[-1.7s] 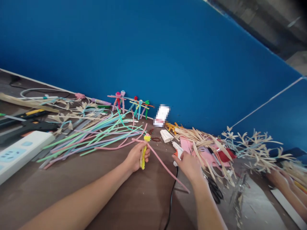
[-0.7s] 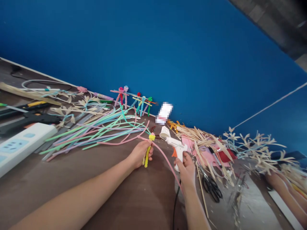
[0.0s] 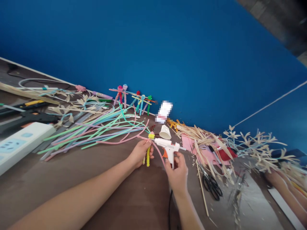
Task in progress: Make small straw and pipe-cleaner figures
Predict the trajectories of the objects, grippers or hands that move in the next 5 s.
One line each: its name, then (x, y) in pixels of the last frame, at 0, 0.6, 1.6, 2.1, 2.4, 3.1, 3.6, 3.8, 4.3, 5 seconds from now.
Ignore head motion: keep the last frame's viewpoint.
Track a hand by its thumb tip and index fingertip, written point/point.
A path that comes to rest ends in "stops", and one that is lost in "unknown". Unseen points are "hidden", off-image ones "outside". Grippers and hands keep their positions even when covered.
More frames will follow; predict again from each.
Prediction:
white hot glue gun: (168, 148) (179, 148) (177, 145) stops
left hand: (153, 139)/(152, 146) (152, 139)/(152, 145) (156, 141)/(154, 148) (156, 143)/(155, 149) (157, 144)/(155, 151) (155, 144)/(155, 152) (154, 144)/(155, 151) (155, 144)/(155, 151) (156, 144)/(155, 148) (153, 140)/(152, 145)
right hand: (168, 160)/(172, 153) (177, 158)/(181, 152) (157, 146)/(155, 147) (159, 146)/(158, 149) (159, 147)/(158, 150) (158, 148)/(157, 152) stops

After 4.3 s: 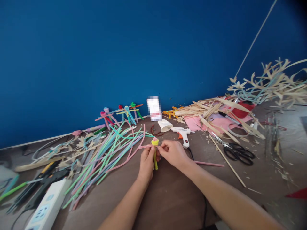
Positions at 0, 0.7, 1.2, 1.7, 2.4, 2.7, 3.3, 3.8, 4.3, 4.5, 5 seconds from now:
yellow pipe-cleaner figure with long pink arms: (155, 149) (149, 148) (157, 158) (156, 151) (148, 148) (149, 150) (155, 148) (156, 151) (156, 153) stops
left hand: (155, 146)/(157, 150) (150, 145)/(151, 149) (158, 154)/(159, 159) (157, 152)/(157, 160) (148, 145)/(150, 147) (150, 146)/(151, 149) (154, 146)/(158, 148) (155, 148)/(157, 149) (156, 150)/(158, 152) (157, 151)/(157, 152) (159, 151)/(159, 152)
right hand: (159, 147)/(162, 152) (159, 148)/(160, 153) (163, 145)/(164, 148) (160, 151)/(158, 156) (159, 151)/(156, 153) (159, 148)/(157, 150) (160, 147)/(159, 146) (158, 149)/(160, 149) (160, 150)/(160, 150) (161, 149)/(164, 152) (164, 152)/(164, 154)

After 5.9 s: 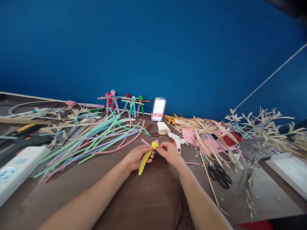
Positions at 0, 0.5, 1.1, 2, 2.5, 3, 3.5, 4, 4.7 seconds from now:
left hand: (154, 148)/(154, 149) (153, 148)/(154, 148) (152, 148)/(153, 148) (149, 145)/(149, 145) (148, 144)/(151, 144) (151, 147)/(153, 146) (153, 149)/(155, 148) (155, 151)/(155, 151) (151, 147)/(151, 146)
right hand: (157, 149)/(158, 151) (159, 149)/(158, 151) (159, 148)/(159, 150) (155, 152)/(150, 146) (155, 149)/(149, 146) (158, 146)/(158, 148) (159, 146)/(159, 149) (158, 152)/(159, 155) (158, 149)/(157, 151)

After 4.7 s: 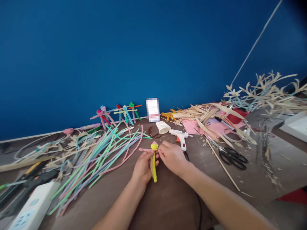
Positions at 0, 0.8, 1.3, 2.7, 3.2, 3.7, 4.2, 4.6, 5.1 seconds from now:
yellow pipe-cleaner figure with long pink arms: (154, 153) (150, 152) (152, 154) (154, 153) (155, 151) (158, 150) (157, 150) (157, 150) (159, 147)
left hand: (154, 151)/(153, 150) (150, 149)/(151, 147) (152, 151)/(154, 149) (153, 151)/(153, 149) (154, 149)/(157, 148) (158, 150)/(160, 150) (155, 149)/(160, 153) (156, 150)/(160, 156) (160, 156)/(161, 159)
right hand: (161, 151)/(161, 154) (158, 152)/(154, 152) (160, 148)/(161, 148) (158, 152)/(158, 155) (161, 148)/(160, 150) (162, 148)/(161, 149) (162, 147)/(162, 149) (161, 147)/(161, 149) (163, 144)/(163, 146)

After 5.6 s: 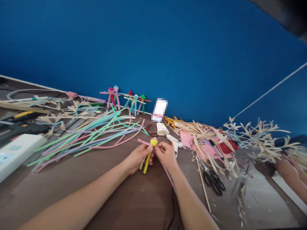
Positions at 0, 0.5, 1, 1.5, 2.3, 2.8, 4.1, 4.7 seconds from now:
yellow pipe-cleaner figure with long pink arms: (151, 149) (149, 148) (149, 149) (153, 145) (147, 145) (148, 147) (148, 148) (144, 145)
left hand: (154, 147)/(153, 149) (151, 145)/(150, 147) (152, 145)/(150, 149) (153, 145)/(151, 151) (149, 142)/(148, 147) (151, 145)/(149, 145) (151, 145)/(148, 145) (146, 142)/(145, 140)
right hand: (156, 148)/(156, 150) (154, 148)/(153, 147) (154, 148)/(154, 149) (154, 148)/(155, 138) (154, 147)/(154, 139) (153, 147)/(152, 149) (155, 150)/(152, 150) (153, 150)/(148, 142)

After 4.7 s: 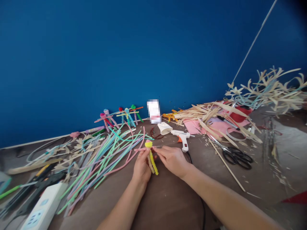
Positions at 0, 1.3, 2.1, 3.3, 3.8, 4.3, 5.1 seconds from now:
yellow pipe-cleaner figure with long pink arms: (150, 152) (136, 148) (139, 149) (155, 154) (155, 153) (156, 153) (159, 149)
left hand: (150, 149)/(149, 147) (135, 147)/(136, 144) (139, 146)/(140, 145) (155, 150)/(159, 150) (155, 149)/(160, 154) (154, 149)/(159, 153) (157, 151)/(164, 154)
right hand: (160, 154)/(153, 148) (161, 154)/(161, 158) (157, 168)/(153, 145) (158, 149)/(160, 150) (159, 151)/(161, 154) (159, 150)/(159, 150) (162, 145)/(164, 146)

